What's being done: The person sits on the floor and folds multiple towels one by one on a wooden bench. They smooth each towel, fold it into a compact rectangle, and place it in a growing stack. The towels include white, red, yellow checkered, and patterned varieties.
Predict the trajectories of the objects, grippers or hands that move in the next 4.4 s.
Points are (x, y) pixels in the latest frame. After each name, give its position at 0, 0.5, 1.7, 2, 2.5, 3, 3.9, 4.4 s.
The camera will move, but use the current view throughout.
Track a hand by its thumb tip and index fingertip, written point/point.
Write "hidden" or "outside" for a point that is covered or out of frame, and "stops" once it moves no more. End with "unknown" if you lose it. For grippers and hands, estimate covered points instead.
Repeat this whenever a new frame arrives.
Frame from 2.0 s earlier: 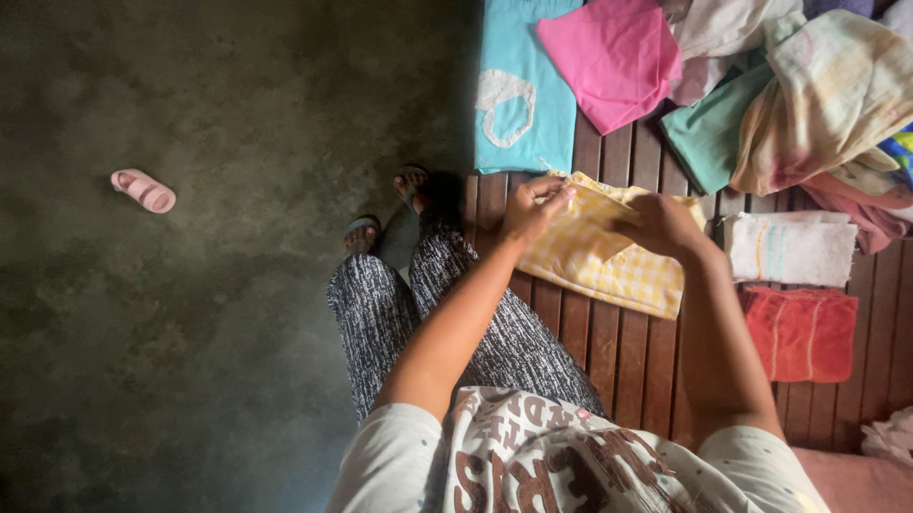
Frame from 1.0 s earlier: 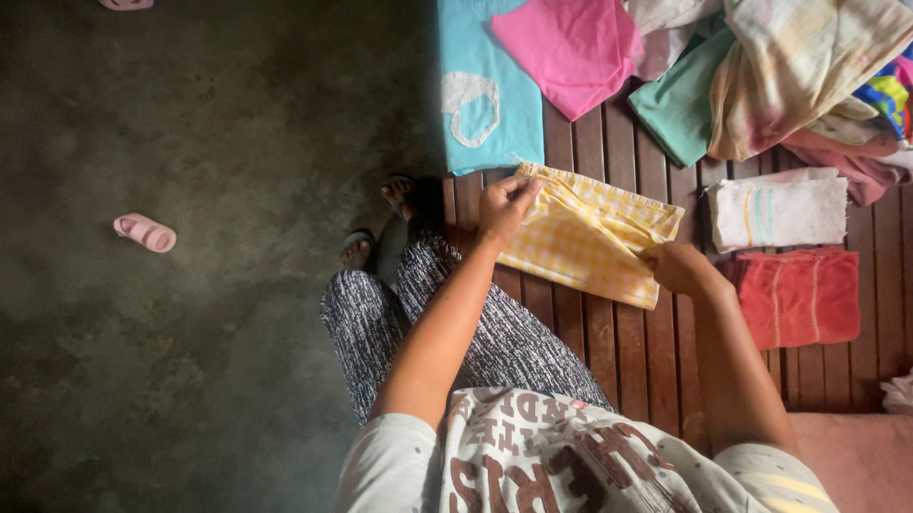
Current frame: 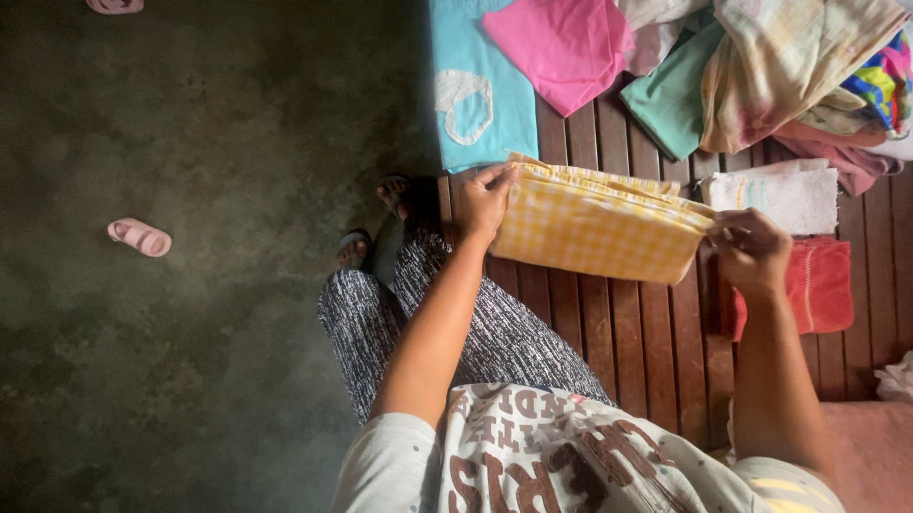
yellow checkered towel: (602, 225) (594, 217) (610, 209) (647, 199) (739, 191) (728, 95) (591, 215) (583, 202)
left hand: (516, 171)/(512, 166) (513, 170)/(510, 162) (511, 128)/(506, 100) (557, 114)/(568, 89) (585, 73)/(585, 57) unknown
right hand: (712, 229)/(713, 226) (691, 248)/(691, 240) (759, 238)/(775, 239) (806, 225)/(820, 209) (835, 234)/(840, 205) (871, 260)/(867, 212) (692, 233)/(688, 230) (669, 199)/(667, 201)

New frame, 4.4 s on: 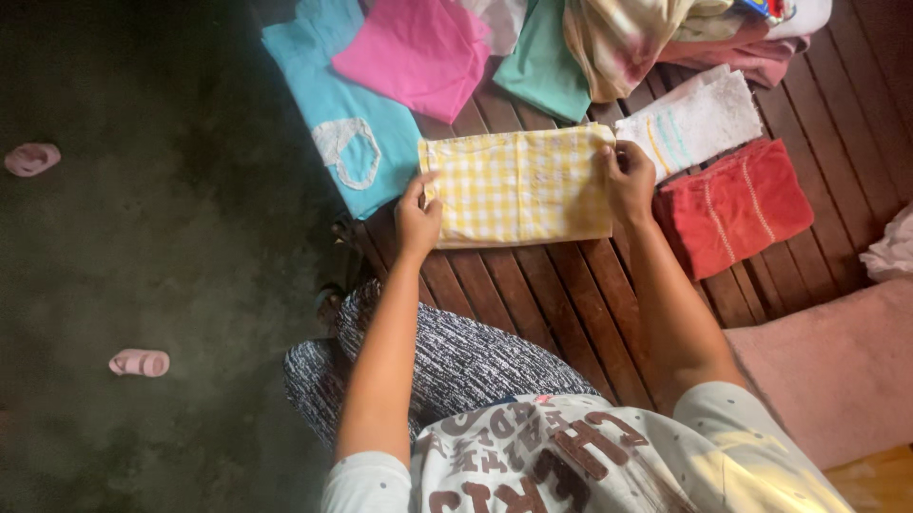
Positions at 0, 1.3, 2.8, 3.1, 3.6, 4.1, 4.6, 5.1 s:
yellow checkered towel: (518, 187) (524, 191) (519, 181) (533, 165) (541, 189) (545, 223) (542, 211) (571, 147)
left hand: (441, 200)/(436, 172) (463, 238)/(438, 174) (483, 181)/(458, 151) (522, 220)/(518, 182) (554, 235)/(533, 209) (512, 197)/(498, 177) (504, 196)/(485, 194) (503, 154)/(495, 156)
right hand: (603, 150)/(604, 150) (590, 149)/(610, 120) (574, 162)/(589, 133) (536, 206)/(542, 172) (593, 196)/(590, 178) (583, 241)/(607, 232) (577, 235)/(591, 242) (645, 171)/(665, 158)

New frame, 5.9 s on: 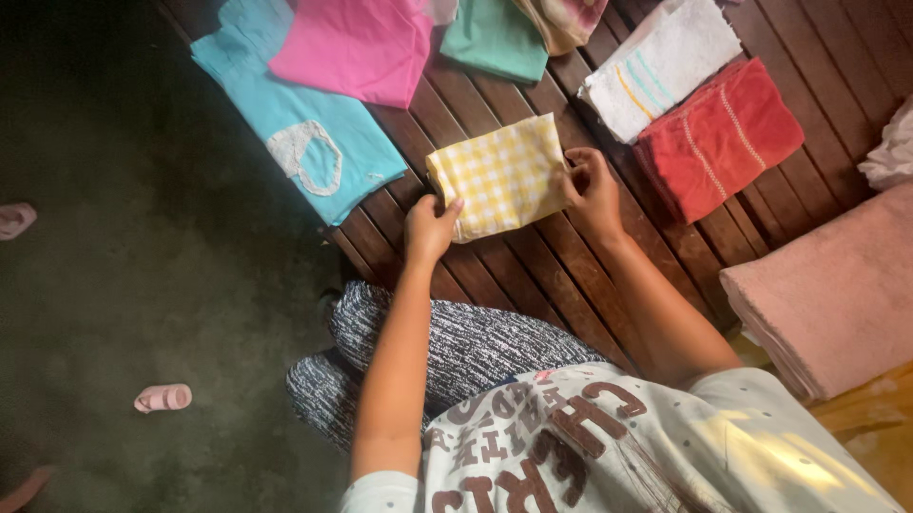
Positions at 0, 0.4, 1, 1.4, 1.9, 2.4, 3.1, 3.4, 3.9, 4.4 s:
yellow checkered towel: (501, 177) (505, 192) (501, 188) (501, 188) (519, 224) (529, 238) (540, 224) (668, 169) (715, 140) (721, 142)
left hand: (460, 203)/(443, 210) (461, 218)/(446, 218) (482, 206)/(472, 192) (491, 198)/(475, 161) (493, 227)/(476, 203) (503, 240)/(486, 221) (517, 238)/(517, 205) (490, 224)/(487, 193) (493, 228)/(489, 211) (495, 236)/(490, 215)
right hand: (558, 174)/(569, 155) (560, 196)/(566, 179) (516, 198)/(509, 174) (513, 186)/(522, 152) (552, 196)/(541, 168) (560, 208)/(577, 200) (575, 218)/(554, 200) (694, 183)/(681, 149) (733, 153)/(731, 142) (778, 135)/(856, 115)

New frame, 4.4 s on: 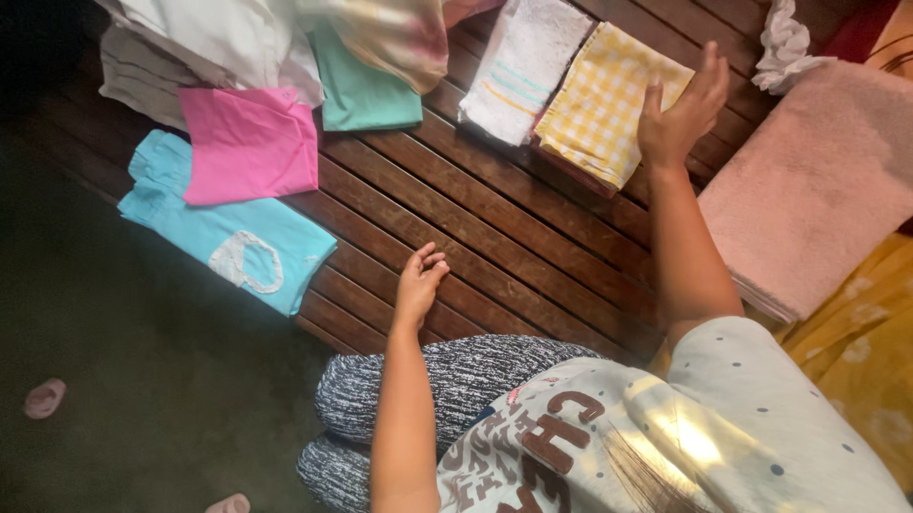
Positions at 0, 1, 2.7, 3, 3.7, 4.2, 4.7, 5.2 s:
cream pastel-patterned towel: (388, 37) (362, 67) (367, 331) (322, 244) (365, 286) (390, 266) (391, 226) (389, 230)
left hand: (442, 263)/(433, 244) (405, 209)/(386, 192) (336, 288)/(327, 270) (156, 301)/(140, 293) outside/(340, 465) (287, 336)/(293, 308) (295, 271)/(279, 247) (298, 259)/(293, 263)
right hand: (656, 86)/(709, 49) (397, 101)/(402, 95) (393, 191)/(380, 184) unknown

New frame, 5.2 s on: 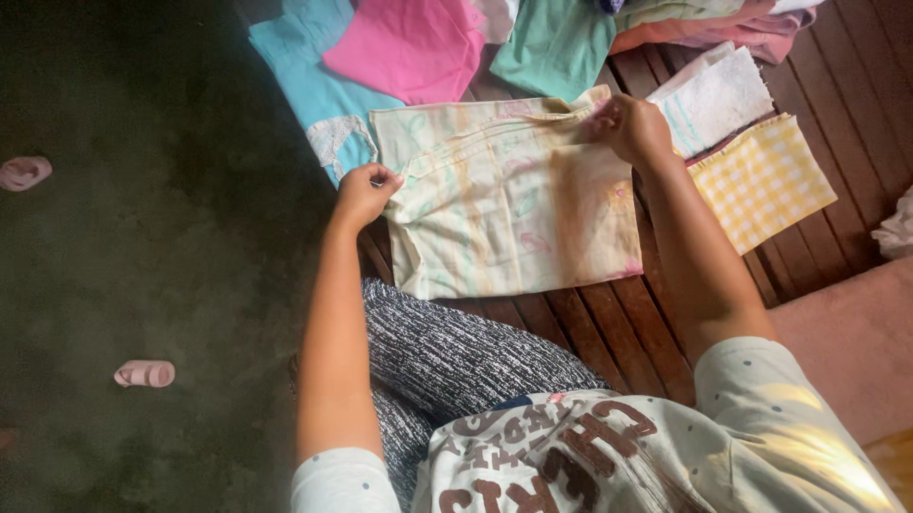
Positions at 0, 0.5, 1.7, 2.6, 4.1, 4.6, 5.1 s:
cream pastel-patterned towel: (509, 195) (511, 196) (508, 202) (523, 247) (565, 410) (531, 362) outside
left hand: (403, 180)/(392, 181) (368, 180)/(363, 175) (412, 272)/(386, 249) (341, 220)/(354, 214) (176, 263)/(202, 240) (416, 184)/(423, 183) (550, 275)/(545, 233)
right hand: (600, 128)/(608, 109) (633, 112)/(625, 105) (619, 249)/(639, 234) (740, 142)/(739, 135) outside (634, 171)/(632, 170) (570, 302)/(561, 252)

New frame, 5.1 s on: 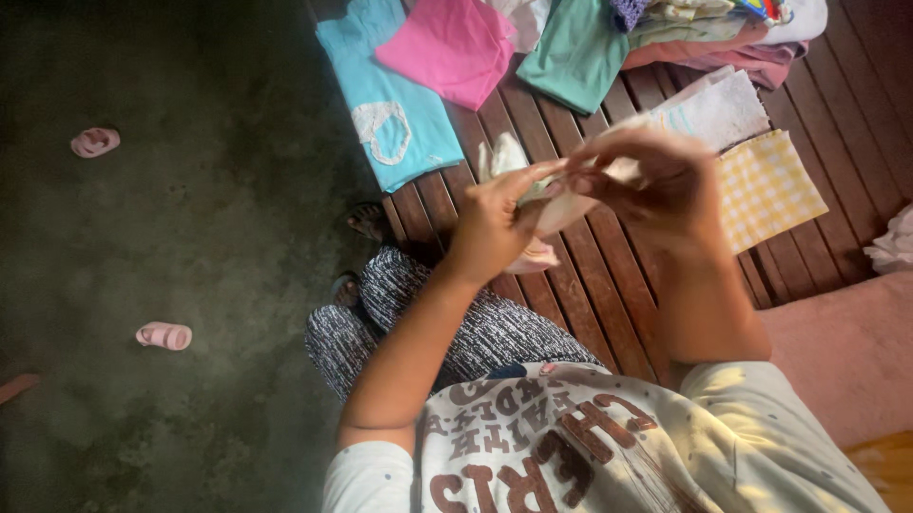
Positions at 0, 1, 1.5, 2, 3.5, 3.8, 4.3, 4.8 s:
cream pastel-patterned towel: (549, 207) (536, 92) (531, 179) (535, 160) (523, 152) stops
light blue garment with white patch: (388, 100) (388, 100) (388, 100) (388, 100) (388, 100) (371, 45) (356, 81) (344, 73)
left hand: (559, 196)/(559, 155) (453, 78)/(459, 49) (478, 265)/(496, 260) (487, 181)/(465, 158) (421, 151)/(395, 124) (389, 156)/(359, 155) (412, 216)/(397, 217) (395, 186)/(371, 187)
right hand: (576, 198)/(572, 155) (644, 58)/(639, 42) (597, 266)/(581, 252) (585, 170)/(586, 153) (543, 161)/(553, 129) (474, 149)/(472, 130) (462, 175)/(449, 154) (423, 115)/(423, 85)

